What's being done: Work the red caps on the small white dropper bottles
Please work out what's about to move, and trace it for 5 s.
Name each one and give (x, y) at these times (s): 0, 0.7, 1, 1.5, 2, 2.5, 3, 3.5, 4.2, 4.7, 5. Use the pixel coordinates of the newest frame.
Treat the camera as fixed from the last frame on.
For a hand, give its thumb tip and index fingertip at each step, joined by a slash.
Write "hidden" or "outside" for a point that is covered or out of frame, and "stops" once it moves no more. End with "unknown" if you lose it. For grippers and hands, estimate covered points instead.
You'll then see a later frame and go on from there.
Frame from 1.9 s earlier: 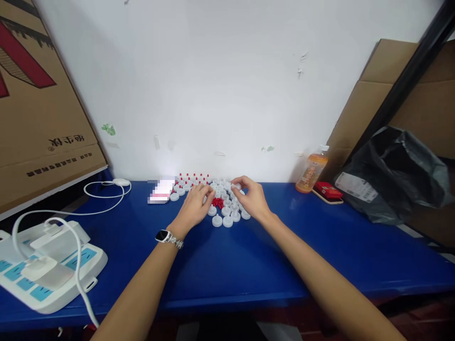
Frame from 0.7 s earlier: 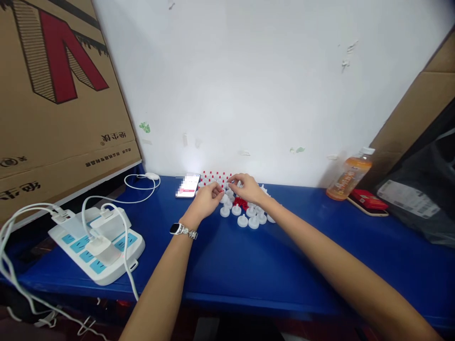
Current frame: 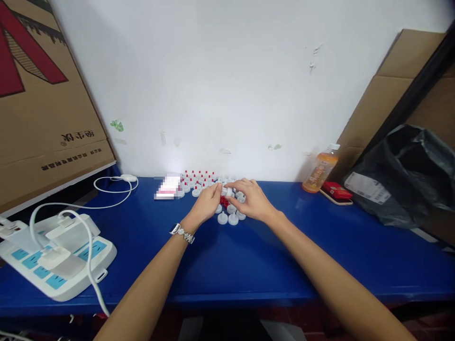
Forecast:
left hand: (223, 184)/(222, 197) (220, 191)/(222, 188) (216, 185)/(216, 183) (199, 199)/(199, 202) (201, 183)/(202, 187) (221, 190)/(221, 200) (219, 192)/(221, 190) (191, 192)/(195, 191) (203, 184)/(202, 177) (202, 180)/(206, 181) (209, 187)/(210, 183)
right hand: (228, 198)/(223, 188) (238, 194)/(238, 188) (213, 193)/(213, 186) (206, 192)/(208, 191) (206, 186)/(204, 186) (224, 196)/(219, 190) (237, 187)/(236, 186) (203, 192)/(200, 194) (208, 178)/(209, 181) (225, 176)/(230, 192) (223, 196)/(228, 197)

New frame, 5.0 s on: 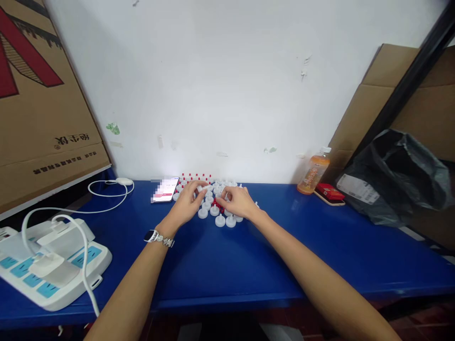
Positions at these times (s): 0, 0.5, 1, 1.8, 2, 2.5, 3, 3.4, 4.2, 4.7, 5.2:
left hand: (206, 190)/(207, 185) (196, 193)/(193, 185) (181, 199)/(183, 198) (212, 191)/(217, 186) (212, 190)/(216, 189) (212, 188)/(217, 190) (182, 179)/(194, 179) (210, 199)/(207, 188) (186, 200)/(185, 198) (188, 195)/(185, 187) (210, 196)/(211, 189)
right hand: (220, 198)/(225, 200) (203, 184)/(202, 185) (190, 190)/(192, 188) (217, 183)/(219, 195) (216, 186)/(221, 198) (215, 186)/(214, 198) (224, 183)/(234, 194) (214, 196)/(215, 198) (189, 189)/(189, 187) (195, 183)/(193, 185) (218, 181)/(218, 189)

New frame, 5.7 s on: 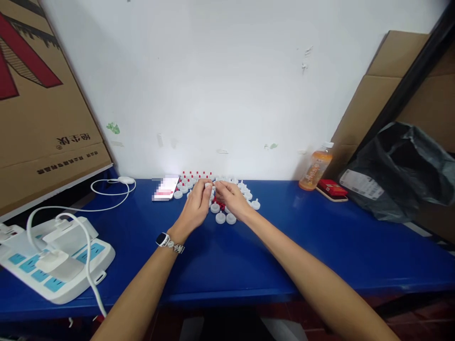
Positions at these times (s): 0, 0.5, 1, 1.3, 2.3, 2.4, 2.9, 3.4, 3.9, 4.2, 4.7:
white dropper top: hidden hidden hidden hidden hidden hidden hidden hidden hidden (206, 184) (215, 191)
left hand: (211, 186)/(214, 185) (208, 179)/(212, 192) (207, 184)/(206, 198) (206, 183)/(206, 200) (210, 212)/(208, 208) (212, 214)/(211, 209) (213, 215)/(212, 207) (203, 181)/(206, 184) (203, 187)/(204, 191) (207, 190)/(206, 178) (219, 194)/(222, 189)
right hand: (215, 181)/(221, 194) (215, 182)/(220, 196) (211, 189)/(216, 199) (209, 185)/(219, 200) (224, 191)/(225, 195) (223, 190)/(224, 197) (224, 191)/(225, 197) (207, 179)/(210, 179) (209, 180)/(210, 181) (213, 180)/(215, 182) (221, 188)/(220, 200)

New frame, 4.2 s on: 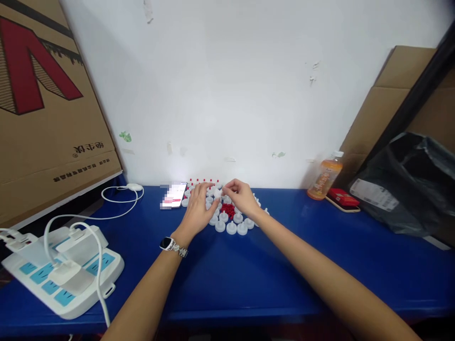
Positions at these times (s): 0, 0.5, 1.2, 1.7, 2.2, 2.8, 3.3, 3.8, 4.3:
white dropper top: (217, 193) (227, 201) (191, 186) (210, 200) (217, 191) (206, 193) hidden hidden hidden
white dropper top: hidden hidden hidden hidden hidden hidden (217, 203) (224, 203) (201, 190)
left hand: (218, 199)/(216, 187) (231, 204)/(233, 199) (191, 185)/(196, 185) (217, 204)/(212, 188) (205, 205)/(205, 208) (203, 204)/(203, 207) (222, 207)/(217, 193) (228, 206)/(228, 198) (202, 189)/(206, 190)
right hand: (223, 189)/(225, 191) (233, 198)/(231, 210) (237, 194)/(245, 208) (213, 197)/(215, 199) (218, 189)/(217, 191) (206, 188)/(207, 189) (225, 194)/(226, 198) (230, 197)/(233, 214) (242, 189)/(244, 201)

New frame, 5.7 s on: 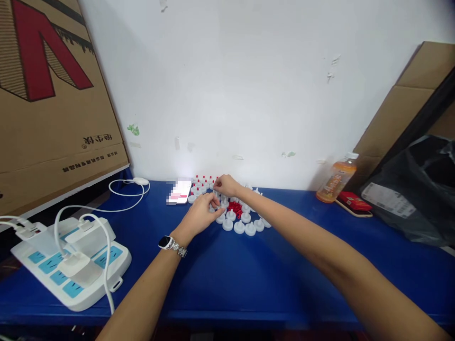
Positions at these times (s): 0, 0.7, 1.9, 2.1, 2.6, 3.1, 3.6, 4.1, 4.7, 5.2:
white dropper top: hidden hidden (212, 188) (227, 199) (225, 196) (220, 186) (225, 184) hidden hidden hidden
white dropper top: hidden hidden hidden hidden hidden hidden hidden (223, 199) (233, 202) (227, 201)
left hand: (225, 209)/(219, 207) (218, 200)/(216, 198) (222, 193)/(222, 183) (232, 204)/(230, 191) (231, 201)/(222, 188) (223, 200)/(223, 202) (222, 200)/(222, 203) (230, 201)/(227, 194) (237, 207)/(238, 199) (232, 206)/(230, 188)
right hand: (216, 189)/(215, 190) (223, 178)/(221, 179) (256, 185)/(256, 197) (241, 199)/(240, 197) (229, 188)/(230, 190) (221, 184)/(219, 185) (226, 179)/(225, 178) (231, 193)/(232, 196) (242, 194)/(244, 205) (240, 198)/(239, 198)

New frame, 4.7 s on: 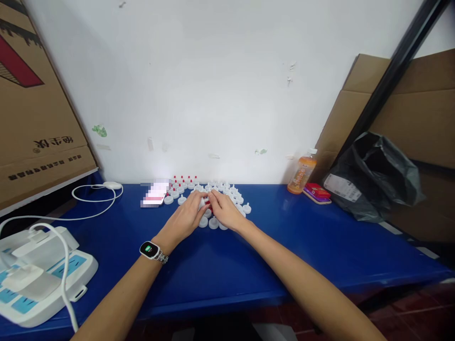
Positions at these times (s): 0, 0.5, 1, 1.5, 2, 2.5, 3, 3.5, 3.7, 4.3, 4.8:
white dropper top: (203, 201) (198, 200) (195, 194) (201, 185) (196, 185) hidden hidden hidden hidden hidden hidden
white dropper top: hidden hidden hidden hidden hidden (194, 192) (202, 200) (204, 199) (202, 195) (200, 198) (207, 184)
left hand: (206, 205)/(209, 197) (203, 204)/(202, 187) (202, 203)/(195, 188) (197, 204)/(193, 208) (196, 203)/(193, 208) (198, 201)/(194, 193) (206, 206)/(208, 197) (207, 203)/(209, 196) (186, 188)/(197, 193) (203, 203)/(201, 189) (197, 203)/(194, 200)
right hand: (212, 192)/(214, 203) (213, 196)/(212, 196) (201, 188)/(200, 190) (202, 184)/(201, 184) (197, 179)/(199, 176) (198, 188)/(199, 190) (208, 195)/(211, 204) (207, 189)/(211, 204) (211, 187)/(214, 201) (209, 193)/(207, 196) (206, 178)/(205, 177)

